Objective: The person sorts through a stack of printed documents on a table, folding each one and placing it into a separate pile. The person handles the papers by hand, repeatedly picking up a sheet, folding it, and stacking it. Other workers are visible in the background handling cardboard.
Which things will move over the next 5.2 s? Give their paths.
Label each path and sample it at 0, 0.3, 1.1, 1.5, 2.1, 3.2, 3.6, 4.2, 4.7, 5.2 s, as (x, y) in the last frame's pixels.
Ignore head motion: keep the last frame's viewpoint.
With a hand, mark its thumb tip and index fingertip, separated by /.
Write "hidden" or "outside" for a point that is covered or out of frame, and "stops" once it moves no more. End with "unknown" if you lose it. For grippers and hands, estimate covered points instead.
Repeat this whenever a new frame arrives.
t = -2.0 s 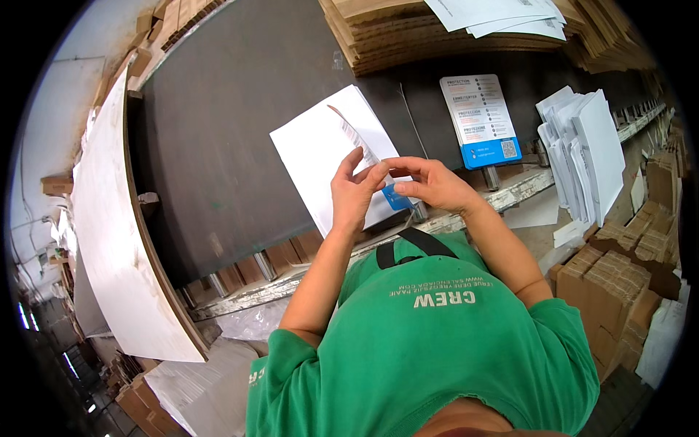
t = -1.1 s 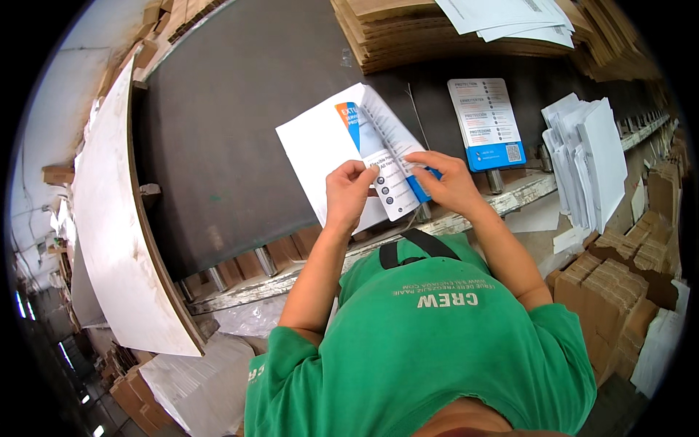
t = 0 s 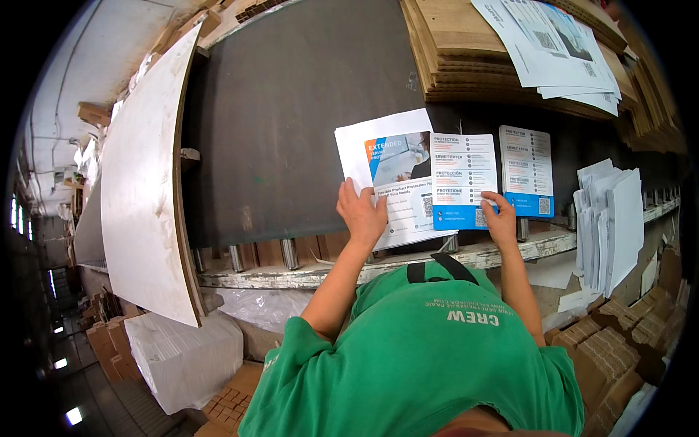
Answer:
printed flyer with photo: (402, 180) (405, 179) (397, 173) (453, 65) (549, 39) (545, 32) stops
white paper sheet: (355, 147) (358, 148) (380, 153) (537, 1) (543, 63) (532, 59) stops
printed flyer with blue band: (464, 181) (464, 180) (460, 179) (464, 178) (462, 180) (426, 187) (427, 191) (424, 192) (421, 186) (558, 192)
white paper sheet: hidden hidden hidden (386, 186) (386, 186) (386, 186) (377, 173) (375, 174) (378, 168) (522, 187)
left hand: (383, 199)/(371, 192) (388, 196)/(376, 192) (392, 186)/(380, 172) (435, 83)/(432, 59) (553, 18)/outside (371, 206)/(350, 188) (373, 193)/(347, 176) (361, 189)/(346, 182) (387, 186)/(379, 182) (469, 191)/(488, 187)
right hand: (483, 203)/(483, 194) (483, 202)/(482, 194) (476, 202)/(476, 195) (474, 201)/(474, 194) (471, 204)/(469, 196) (454, 196)/(455, 194) (456, 200)/(459, 195) (454, 200)/(457, 195) (452, 190)/(457, 187) (490, 193)/(494, 189)

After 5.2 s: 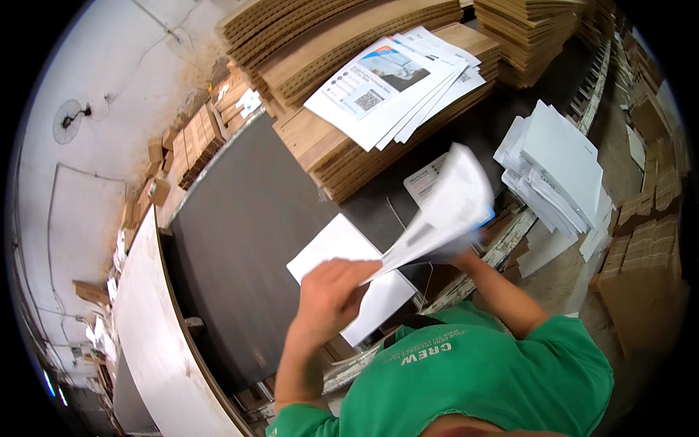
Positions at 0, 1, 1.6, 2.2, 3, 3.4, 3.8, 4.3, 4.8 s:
printed flyer with blue band: (459, 208) (385, 105) stops
white paper sheet: (435, 224) (358, 79) stops
bunch of blue-banded flyers: hidden (448, 192) (445, 202) (406, 208) (376, 235) stops
left hand: (366, 274)/(373, 264) (406, 200)/(406, 199) (433, 236)/(429, 233) (402, 233)/(394, 228) (398, 245)/(378, 235) (398, 248)/(386, 239) (398, 249)/(391, 242) (399, 248)/(396, 244) (399, 249)/(397, 244)
right hand: (428, 239)/(431, 233) (465, 218)/(479, 193) (468, 225)/(476, 202) (428, 222)/(430, 220) (406, 254)/(398, 242) stops

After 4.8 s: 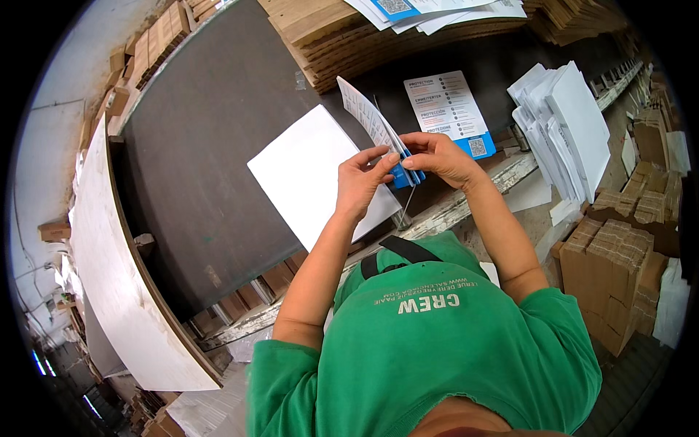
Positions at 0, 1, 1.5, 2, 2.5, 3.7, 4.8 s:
bunch of blue-banded flyers: (380, 131) (378, 132) (381, 130) (384, 125) (391, 125) (400, 121) (369, 133)
printed flyer with photo: hidden (325, 186) (342, 182) (360, 180) (338, 161) outside outside
white paper sheet: (313, 177) (313, 177) (285, 167) (301, 173) (350, 196) outside outside
left hand: (393, 156)/(388, 151) (310, 209)/(296, 208) (322, 205)/(309, 201) (334, 199)/(332, 180) (313, 189)/(303, 164) (396, 35)/(379, 40) (377, 134)/(368, 131)
right hand: (406, 162)/(395, 143) (415, 144)/(411, 134) (418, 143)/(415, 132) (420, 143)/(416, 131) (419, 147)/(418, 137) (414, 154)/(415, 138) (390, 158)/(384, 142)

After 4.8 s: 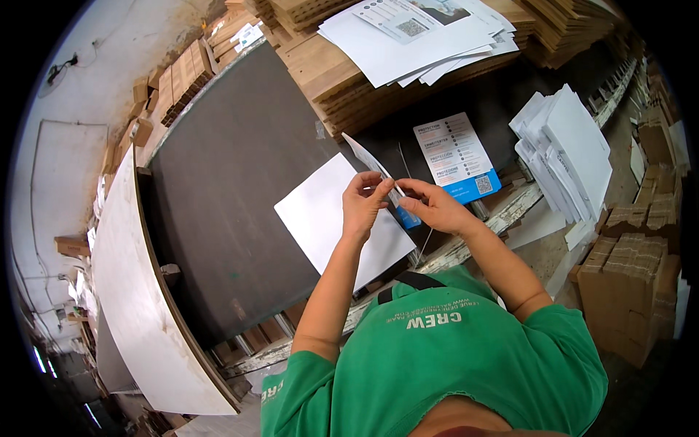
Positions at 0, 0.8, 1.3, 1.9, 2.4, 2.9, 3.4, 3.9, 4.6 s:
bunch of blue-banded flyers: (382, 180) (384, 180) (384, 178) (387, 173) (386, 176) (388, 176) (375, 182) (398, 168) (400, 170)
printed flyer with photo: hidden hidden hidden (360, 163) (355, 163) (359, 160) (358, 172) (355, 223) (346, 230)
left hand: (391, 180)/(382, 176) (389, 182)/(383, 180) (391, 183)/(384, 181) (387, 185)/(369, 172) (337, 150)/(337, 143) (341, 154)/(341, 147) (367, 169)/(337, 156) (326, 216)/(328, 223) (331, 241)/(304, 237)
right hand: (402, 202)/(397, 186) (403, 195)/(398, 189) (404, 194)/(399, 188) (407, 192)/(402, 187) (406, 194)/(400, 186) (407, 194)/(402, 187) (393, 202)/(392, 196) (428, 177)/(425, 171) (430, 178)/(426, 170)

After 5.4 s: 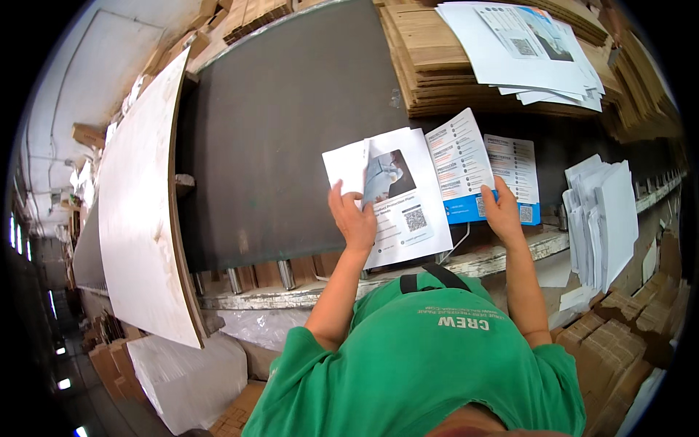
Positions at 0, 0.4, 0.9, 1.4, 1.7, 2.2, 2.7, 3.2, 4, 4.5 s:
bunch of blue-banded flyers: (461, 166) (458, 167) (455, 168) (454, 167) (437, 153) (431, 148) (432, 149) (429, 159) (422, 159) (438, 162)
printed flyer with photo: (395, 199) (371, 144) (510, 26) (525, 36) stops
white paper sheet: (410, 164) (452, 104) (528, 73) (525, 66) stops
left hand: (370, 202)/(352, 194) (332, 153)/(324, 133) outside (491, 85)/(481, 81) (433, 165)/(425, 166) (435, 165)/(428, 163) (428, 163)/(426, 163) (422, 163)/(421, 165) (415, 164)/(417, 165) (429, 172)/(430, 169)
right hand: (484, 187)/(483, 178) (475, 188)/(478, 185) (470, 189)/(474, 185) (465, 191)/(469, 188) (447, 188)/(448, 180) (443, 184)/(437, 171) (441, 186)/(437, 172) (437, 190)/(434, 177) (431, 188)/(429, 177) (441, 192)/(443, 177)

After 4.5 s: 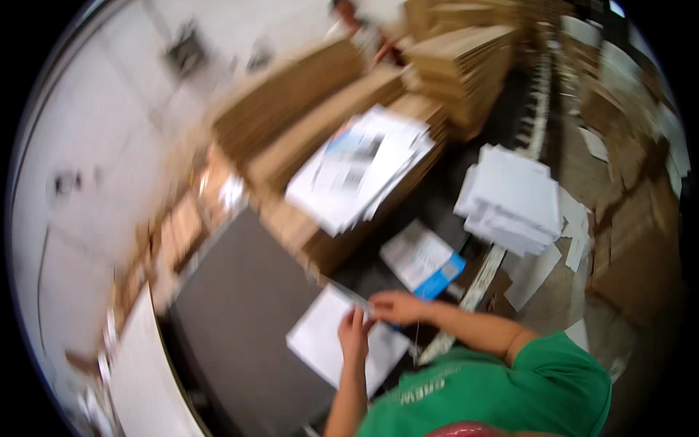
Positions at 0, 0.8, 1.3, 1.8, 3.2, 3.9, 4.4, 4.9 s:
printed flyer with photo: hidden (359, 313) (350, 314) (343, 308) (339, 302) (354, 365) (356, 360) (354, 359)
white paper sheet: (344, 341) (344, 341) (344, 341) (344, 341) (344, 341) (344, 341) (344, 341) (331, 331)
left hand: (357, 311)/(359, 307) (362, 321)/(363, 318) (343, 312)/(356, 311) (339, 314)/(351, 308) (320, 301)/(323, 296) (323, 365)/(306, 360) (328, 359)/(315, 361) (335, 354)/(316, 357)
right hand: (373, 317)/(370, 306) (386, 305)/(385, 303) (369, 322)/(356, 298) (364, 330)/(352, 303) (377, 313)/(363, 299) (381, 302)/(367, 291) stops

